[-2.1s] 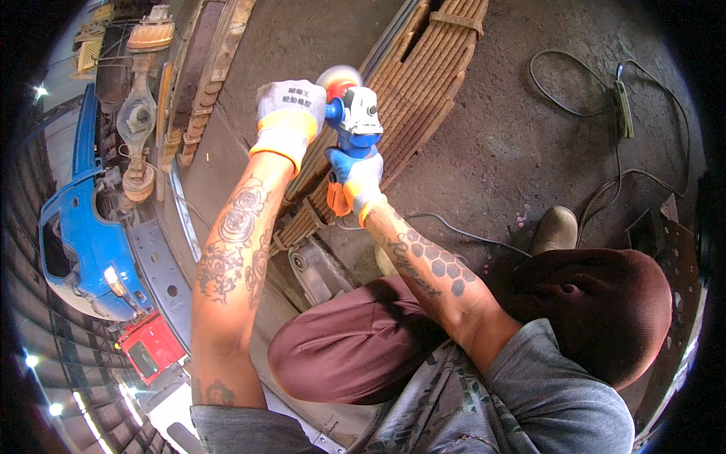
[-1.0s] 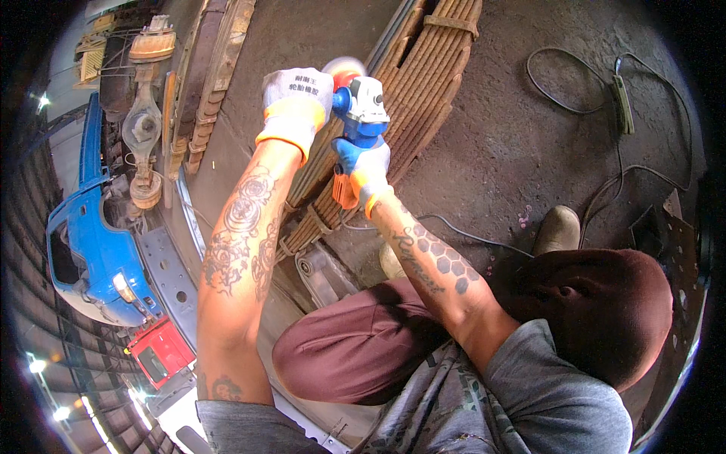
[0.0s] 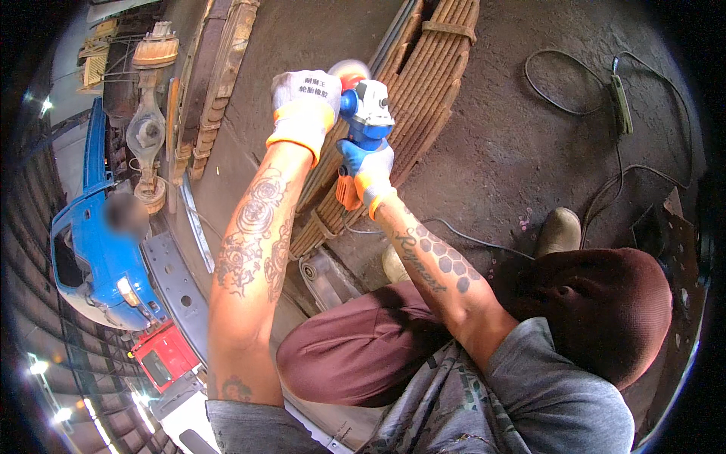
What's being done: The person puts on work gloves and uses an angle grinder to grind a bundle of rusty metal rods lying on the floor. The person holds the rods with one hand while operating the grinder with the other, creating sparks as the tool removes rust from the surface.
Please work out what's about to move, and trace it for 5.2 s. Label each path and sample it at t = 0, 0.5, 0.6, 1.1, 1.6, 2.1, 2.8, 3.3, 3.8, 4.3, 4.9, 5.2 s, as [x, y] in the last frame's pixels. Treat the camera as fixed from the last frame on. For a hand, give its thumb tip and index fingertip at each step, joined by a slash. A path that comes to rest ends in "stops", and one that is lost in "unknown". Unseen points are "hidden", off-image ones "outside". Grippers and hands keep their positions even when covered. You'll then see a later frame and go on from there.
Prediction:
blue and silver angle grinder: [368, 110] [369, 110] [365, 109] [361, 112] [365, 114] [367, 109] [376, 111] [370, 110] [365, 112] [360, 117] [357, 132] [348, 144]
left hand: [322, 99]/[320, 96] [322, 98]/[321, 95] [320, 100]/[318, 96] [311, 110]/[310, 107] [317, 106]/[316, 103] [321, 99]/[319, 96] [326, 99]/[324, 96] [324, 101]/[322, 97] [317, 105]/[315, 103] [314, 112]/[311, 109] [306, 136]/[305, 133] [301, 147]/[300, 148]
right hand: [340, 142]/[351, 136] [341, 140]/[351, 136] [340, 142]/[350, 138] [341, 148]/[349, 146] [339, 146]/[351, 138] [339, 142]/[352, 134] [342, 139]/[354, 133] [340, 141]/[351, 137] [339, 145]/[352, 139] [340, 151]/[350, 146] [339, 168]/[347, 166] [335, 178]/[342, 175]

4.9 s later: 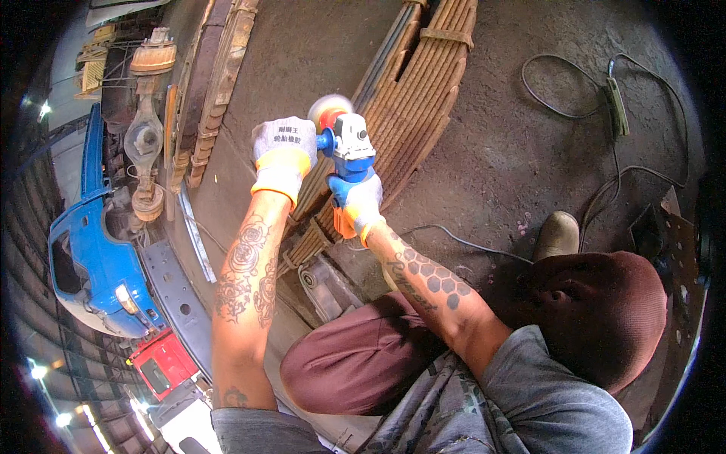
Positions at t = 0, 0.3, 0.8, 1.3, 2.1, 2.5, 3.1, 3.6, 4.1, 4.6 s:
blue and silver angle grinder: [349, 142] [340, 154] [344, 156] [340, 149] [348, 127] [346, 126] [347, 132] [350, 126] [357, 110] [357, 110]
left hand: [297, 147]/[296, 145] [293, 159]/[292, 160] [297, 160]/[295, 159] [293, 155]/[293, 151] [296, 131]/[296, 128] [296, 128]/[295, 125] [298, 135]/[296, 135] [300, 128]/[299, 125] [307, 109]/[305, 106] [304, 110]/[304, 107]
right hand: [332, 179]/[340, 176] [328, 189]/[335, 186] [329, 189]/[337, 182] [329, 184]/[337, 179] [332, 164]/[341, 159] [331, 164]/[340, 161] [328, 169]/[342, 159] [333, 161]/[343, 155] [337, 145]/[346, 141] [335, 149]/[349, 143]

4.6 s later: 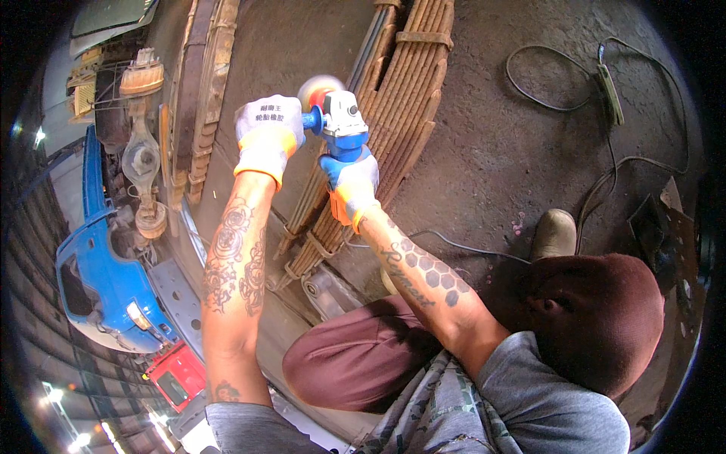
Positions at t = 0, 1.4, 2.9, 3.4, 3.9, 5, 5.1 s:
blue and silver angle grinder: [341, 120] [330, 179] [334, 174] [325, 193] [336, 167] [345, 158] [346, 160]
left hand: [287, 126]/[288, 122] [284, 191]/[284, 188] [290, 180]/[287, 181] [284, 202]/[283, 203] [293, 165]/[292, 166] [296, 157]/[294, 155] [298, 159]/[294, 157]
right hand: [323, 161]/[337, 153] [316, 212]/[327, 201] [315, 205]/[325, 195] [312, 225]/[320, 216] [319, 194]/[329, 187] [320, 186]/[336, 176] [321, 188]/[336, 177]

